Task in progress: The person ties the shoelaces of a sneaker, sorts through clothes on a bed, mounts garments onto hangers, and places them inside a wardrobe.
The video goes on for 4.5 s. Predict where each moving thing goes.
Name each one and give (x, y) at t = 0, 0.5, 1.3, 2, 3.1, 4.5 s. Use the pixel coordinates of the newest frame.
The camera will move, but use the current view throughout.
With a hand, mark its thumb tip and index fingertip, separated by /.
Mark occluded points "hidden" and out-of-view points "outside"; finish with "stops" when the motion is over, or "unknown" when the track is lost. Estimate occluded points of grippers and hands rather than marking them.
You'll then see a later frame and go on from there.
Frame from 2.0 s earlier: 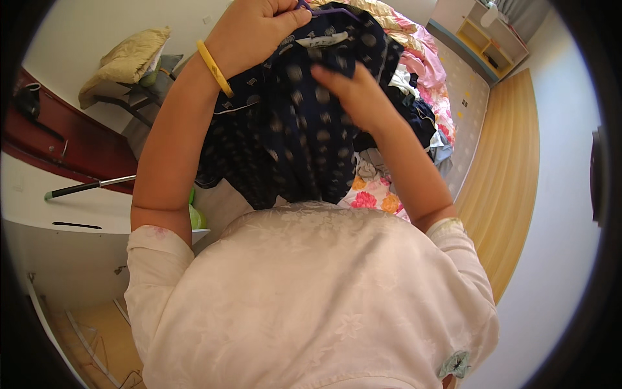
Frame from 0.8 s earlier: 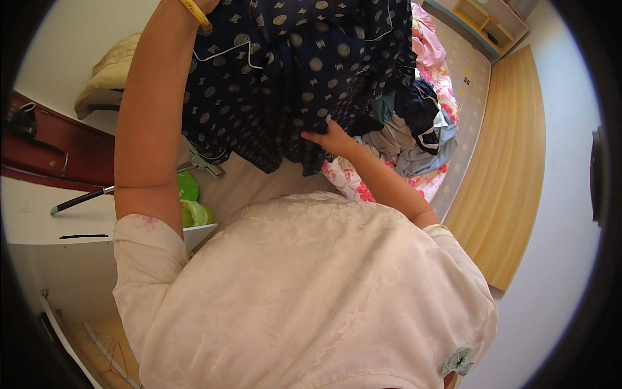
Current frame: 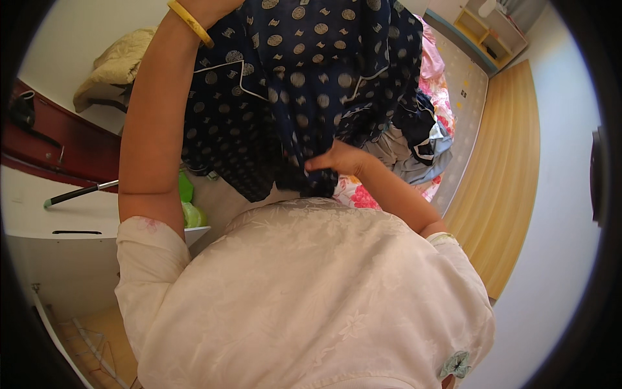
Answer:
navy patterned pajama shirt: (296, 92) (299, 95) (299, 73) (324, 72) (328, 84) (311, 101)
purple hanger: hidden hidden hidden hidden outside (324, 17)
left hand: outside outside outside outside outside/(327, 1) (335, 20)/(320, 19)
right hand: (305, 166)/(298, 147) (328, 188)/(323, 172) (347, 67)/(352, 45) (331, 38)/(335, 24) (347, 67)/(358, 66) (312, 89)/(314, 82)

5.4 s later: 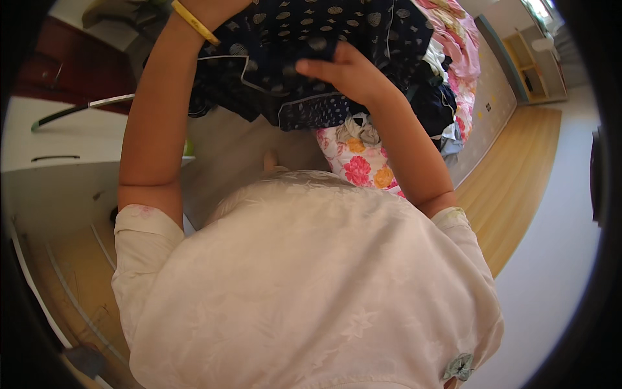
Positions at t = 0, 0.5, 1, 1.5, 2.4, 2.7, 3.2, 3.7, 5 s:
navy patterned pajama shirt: (296, 58) (233, 74) (143, 102) (124, 139) (148, 258) (162, 297) (144, 337) (155, 320) (152, 329)
purple hanger: hidden hidden hidden (58, 158) (96, 324) (115, 353) (109, 375) hidden hidden
left hand: outside (140, 24)/(130, 38) (59, 104)/(62, 112) (57, 165)/(59, 173) (126, 328)/(125, 332) (166, 334)/(165, 336) (206, 324)/(210, 328) (192, 316)/(195, 319) (189, 159)/(186, 149)
right hand: (301, 68)/(308, 67) (221, 76)/(244, 78) (128, 106)/(134, 95) (93, 105)/(97, 100) (99, 288)/(105, 290) (127, 337)/(127, 330) (124, 373)/(127, 370) (142, 358)/(136, 353) (289, 126)/(294, 125)

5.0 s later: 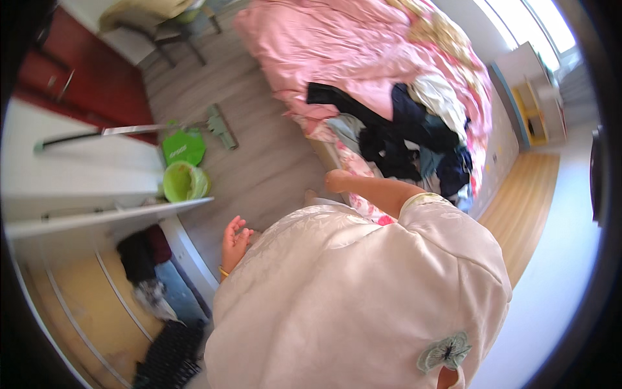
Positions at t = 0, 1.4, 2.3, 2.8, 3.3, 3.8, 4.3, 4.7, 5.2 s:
teal hanger: outside outside outside (133, 386) (161, 353) (288, 198) (319, 189) (382, 213) (432, 197)
black trousers: (389, 146) (389, 146) (389, 146) (389, 146) (389, 146) (389, 146) (389, 146) (396, 147) (482, 137)
left hand: (246, 229)/(238, 215) (323, 228)/(319, 222) (157, 338)/(160, 338) (141, 387)/(139, 381) (187, 348)/(191, 343) (294, 234)/(305, 238) (337, 206)/(341, 208) (383, 226)/(385, 226) (431, 197)/(429, 199)
right hand: (330, 187)/(334, 186) (380, 168)/(394, 153) (341, 149)/(341, 151) (290, 158)/(292, 162) (316, 169)/(313, 167) (378, 165)/(386, 155) (372, 160)/(382, 134) (401, 138)/(399, 139) (552, 130)/(551, 125)

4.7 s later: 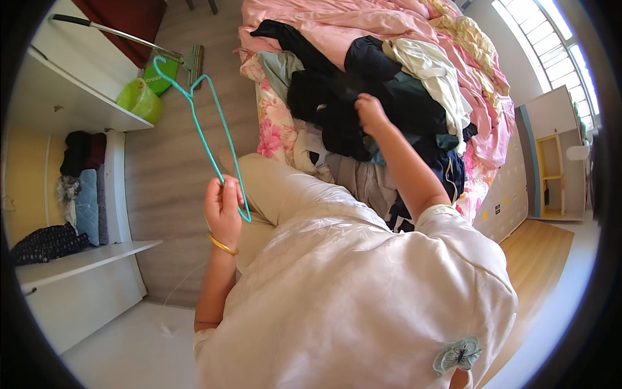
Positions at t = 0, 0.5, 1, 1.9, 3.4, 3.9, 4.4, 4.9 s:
teal hanger: (214, 136) (329, 148) (377, 135) (366, 175) stops
black trousers: (340, 107) (481, 91) (465, 99) (370, 38) (354, 115) (340, 73) (338, 84) (322, 73)
left hand: (229, 178)/(235, 182) (346, 167)/(342, 171) (395, 171)/(380, 147) (234, 14)/(245, 12) (384, 135)/(382, 84) (291, 16)/outside (334, 51)/(341, 24) (315, 24)/(320, 15)

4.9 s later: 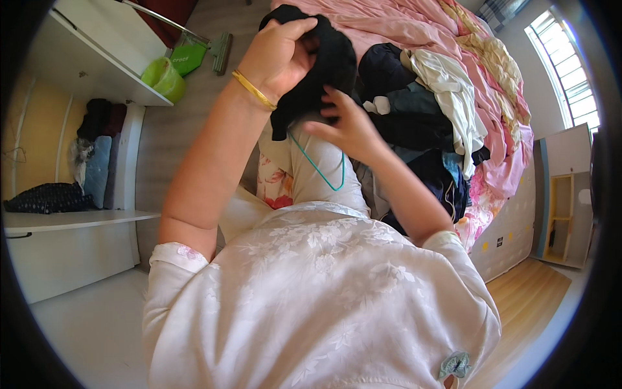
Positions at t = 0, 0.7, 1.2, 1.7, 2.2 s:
black trousers: (316, 68) (337, 104) (318, 119) (318, 116) (333, 130)
left hand: (310, 20)/(317, 12) (302, 76)/(312, 70) (286, 86)/(311, 93) (329, 141)/(337, 118) (324, 123)/(330, 105)
right hand: (315, 116)/(328, 88) (371, 67)/(372, 52) (339, 142)/(343, 145) (322, 113)/(321, 100) (330, 116)/(319, 98)

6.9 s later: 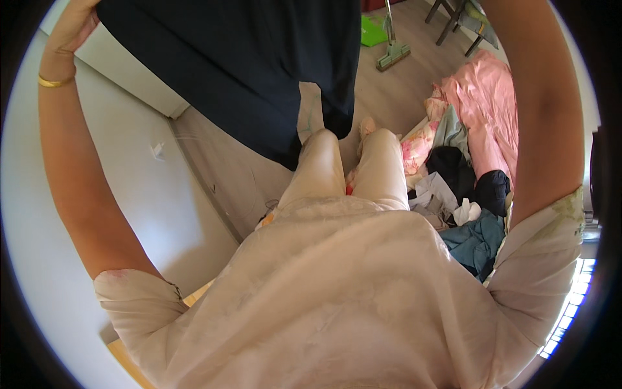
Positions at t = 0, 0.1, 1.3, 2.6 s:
black trousers: (253, 63) (245, 51) outside (198, 83)

